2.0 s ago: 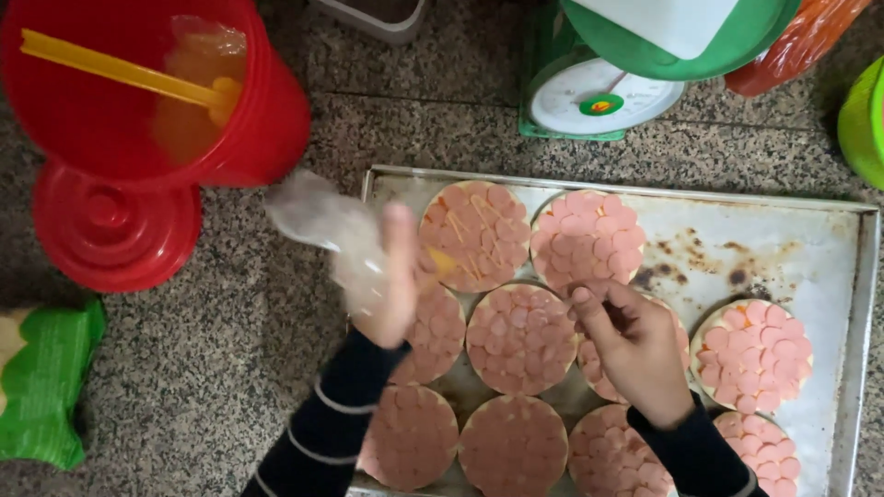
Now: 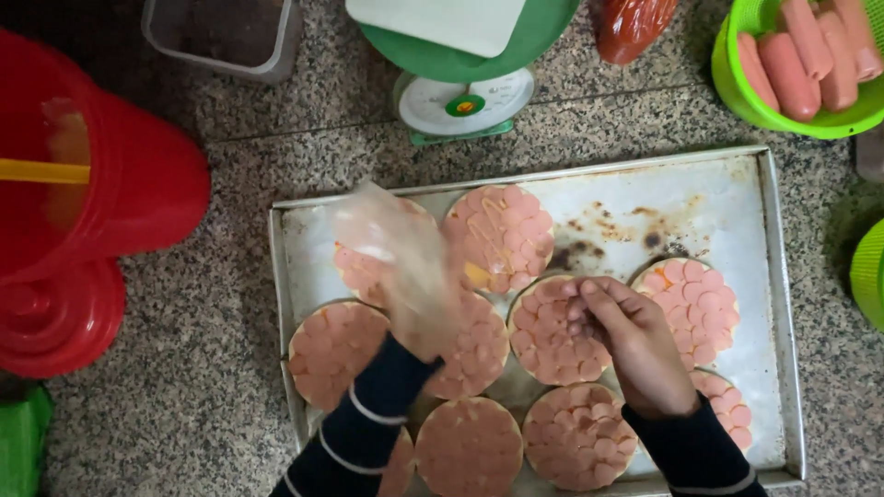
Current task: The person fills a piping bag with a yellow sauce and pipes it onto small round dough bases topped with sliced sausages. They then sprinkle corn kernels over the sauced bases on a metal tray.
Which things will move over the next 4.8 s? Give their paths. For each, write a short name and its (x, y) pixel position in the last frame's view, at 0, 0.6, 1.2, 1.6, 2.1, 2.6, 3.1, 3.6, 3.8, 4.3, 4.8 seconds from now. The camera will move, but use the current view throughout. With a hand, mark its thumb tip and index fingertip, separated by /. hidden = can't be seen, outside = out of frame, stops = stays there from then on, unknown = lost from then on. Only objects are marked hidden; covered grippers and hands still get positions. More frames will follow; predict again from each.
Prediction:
clear piping bag of yellow sauce: (414, 254) (217, 353) (224, 369) (266, 381) (199, 433) outside outside outside outside outside outside
left hand: (385, 269)/(419, 238) (200, 307)/(267, 340) (238, 324)/(246, 338) (267, 372)/(280, 364) (219, 380)/(252, 398) (156, 487)/outside (298, 471)/outside (304, 480)/(320, 496) outside outside outside
right hand: (586, 289)/(564, 298) (552, 309)/(532, 318) (476, 362)/(463, 369) (479, 372)/(463, 378) (467, 387)/(451, 388) (470, 406)/(454, 406) (485, 436)/(470, 442) (482, 447)/(467, 449) (480, 449)/(465, 446) (490, 451)/(473, 451) (552, 444)/(531, 446)

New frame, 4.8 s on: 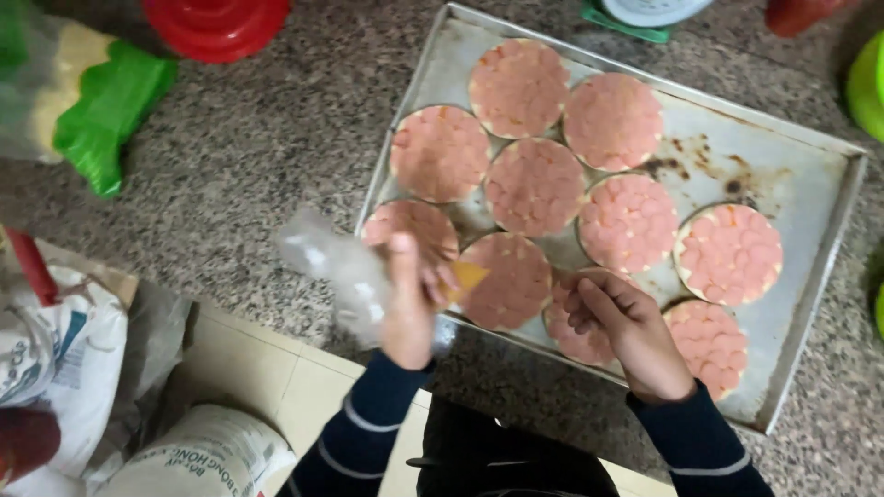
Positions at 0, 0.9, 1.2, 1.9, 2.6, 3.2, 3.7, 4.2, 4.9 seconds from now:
clear piping bag of yellow sauce: (369, 283) (443, 273) (421, 280) (414, 293) (520, 252) (508, 264) (499, 268) (665, 320) (655, 282)
left hand: (400, 233)/(434, 287) (457, 236)/(467, 268) (456, 258)/(401, 250) (452, 246)/(484, 306) (559, 268)/(568, 245) (555, 236)/(551, 276) (543, 240)/(545, 290) (722, 304)/(703, 361) (723, 340)/(691, 327)
right hand: (585, 280)/(560, 283) (607, 303)/(590, 315) (602, 313)/(582, 323) (654, 325)/(633, 330) (712, 366)/(687, 366) (700, 361)/(678, 366) (698, 363)/(677, 366) (775, 405)/(744, 397) (787, 428)/(757, 417)

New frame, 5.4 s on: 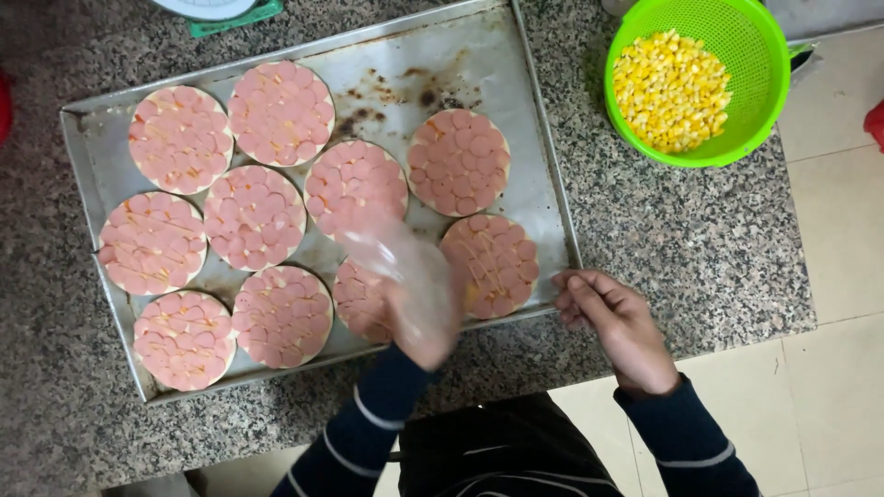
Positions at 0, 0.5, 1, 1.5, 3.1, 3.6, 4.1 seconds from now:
clear piping bag of yellow sauce: (418, 275) (353, 249) (356, 127) (430, 113) (258, 137) (229, 94) (212, 114)
left hand: (457, 295)/(442, 266) (383, 219)/(406, 255) (393, 92)/(435, 154) (407, 103)/(433, 78) (299, 117)/(335, 168) (268, 69)/(277, 132) (251, 92)/(252, 121)
right hand: (576, 281)/(557, 281) (559, 275)/(540, 278) (556, 234)/(537, 238) (539, 229)/(521, 232) (482, 232)/(469, 234) (452, 242)/(439, 251) (438, 245)/(426, 254)

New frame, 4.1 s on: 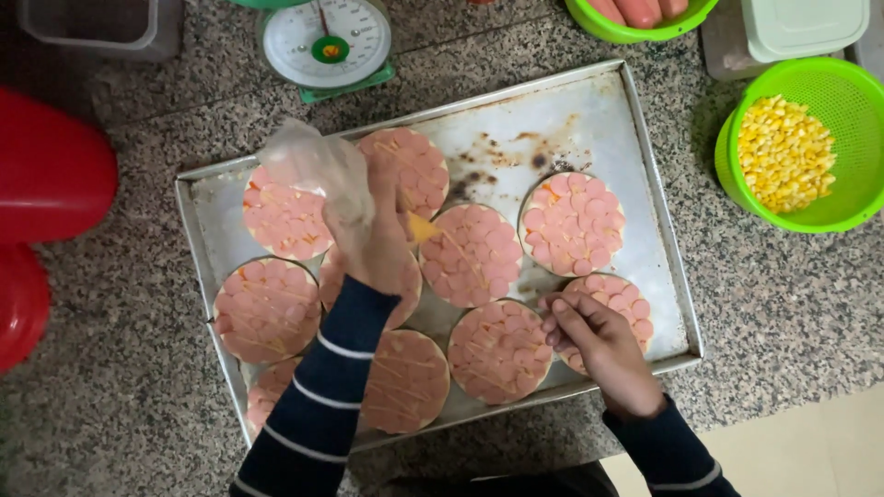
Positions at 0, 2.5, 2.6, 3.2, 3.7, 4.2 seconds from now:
clear piping bag of yellow sauce: (345, 186) (239, 284) (169, 332) (247, 456) outside (391, 343)
left hand: (389, 166)/(378, 189) (233, 276)/(238, 264) (192, 283)/(240, 304) (115, 453)/(166, 479) outside (437, 327)/(455, 353)
right hand: (559, 307)/(540, 313) (479, 323)/(466, 334) (480, 324)/(465, 335) (409, 441)/(399, 418) (449, 440)/(452, 437) (543, 363)/(555, 410)

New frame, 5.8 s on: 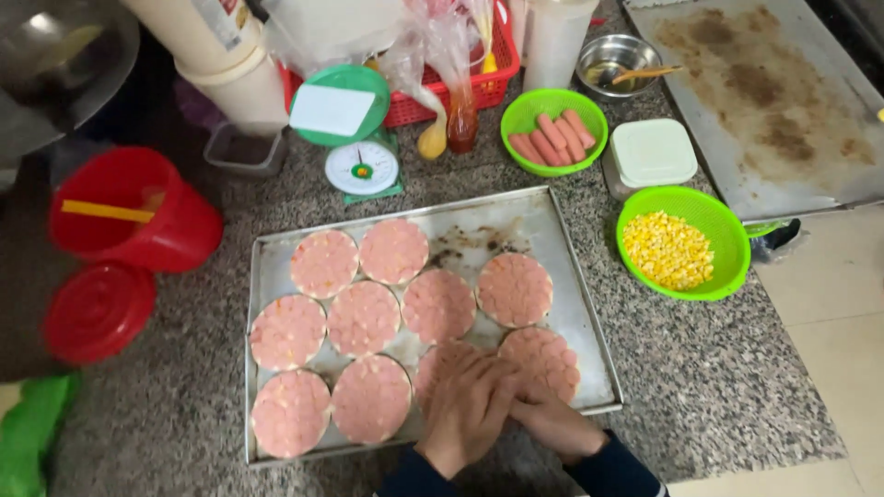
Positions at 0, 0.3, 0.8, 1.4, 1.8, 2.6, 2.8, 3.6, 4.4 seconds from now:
green colander of corn kernels: (682, 244) (682, 244) (682, 244) (675, 287) (675, 323) stops
handful of corn kernels: hidden hidden hidden hidden hidden hidden hidden (701, 317) (334, 280)
left hand: (510, 380)/(516, 371) (462, 412)/(469, 402) (465, 441)/(470, 426) (510, 421)/(514, 415) (550, 411)/(557, 401) (660, 387)/(640, 351) (667, 382)/(638, 352) (611, 384)/(611, 358) (354, 291)/(356, 277)
right hand: (500, 401)/(488, 400) (563, 371)/(550, 370) (678, 293)/(709, 300) (674, 332)/(684, 327) (711, 372)/(727, 362) (618, 314)/(645, 291) (624, 315)/(640, 309) (687, 281)/(675, 294) (339, 264)/(336, 275)

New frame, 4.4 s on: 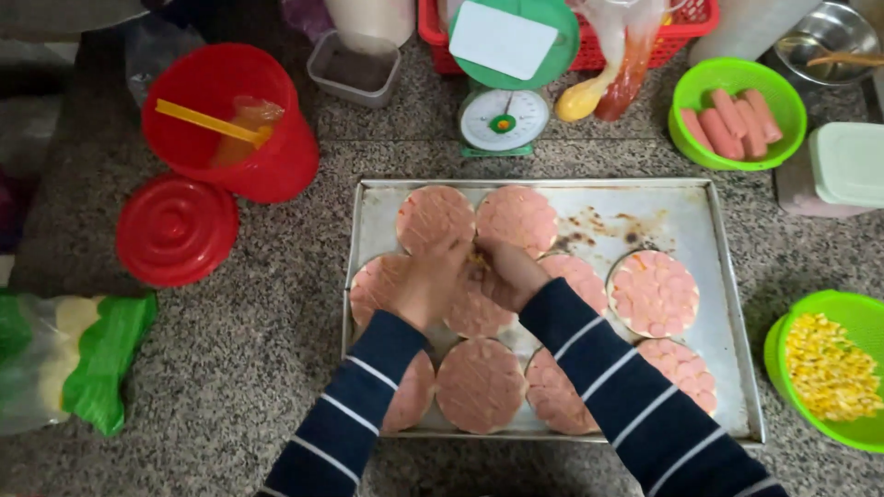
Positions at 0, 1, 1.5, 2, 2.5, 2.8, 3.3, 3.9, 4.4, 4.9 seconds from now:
handful of corn kernels: (478, 258) (449, 220) (444, 228) (435, 224) stops
left hand: (474, 266)/(476, 250) (431, 205)/(435, 213) (440, 220)/(447, 213) (434, 228)/(440, 205) (405, 217)/(413, 207) (450, 235)/(455, 227) (672, 365)/(679, 352) (750, 405)/(742, 383) (726, 406)/(717, 383) (720, 401)/(712, 377)
right hand: (467, 235)/(464, 248) (457, 222)/(449, 217) (459, 222)/(454, 214) (457, 221)/(449, 214) (472, 225)/(470, 221) (529, 258)/(518, 258) (794, 352)/(802, 366) (764, 345)/(775, 352) (746, 350)/(762, 318) (795, 334)/(782, 342)

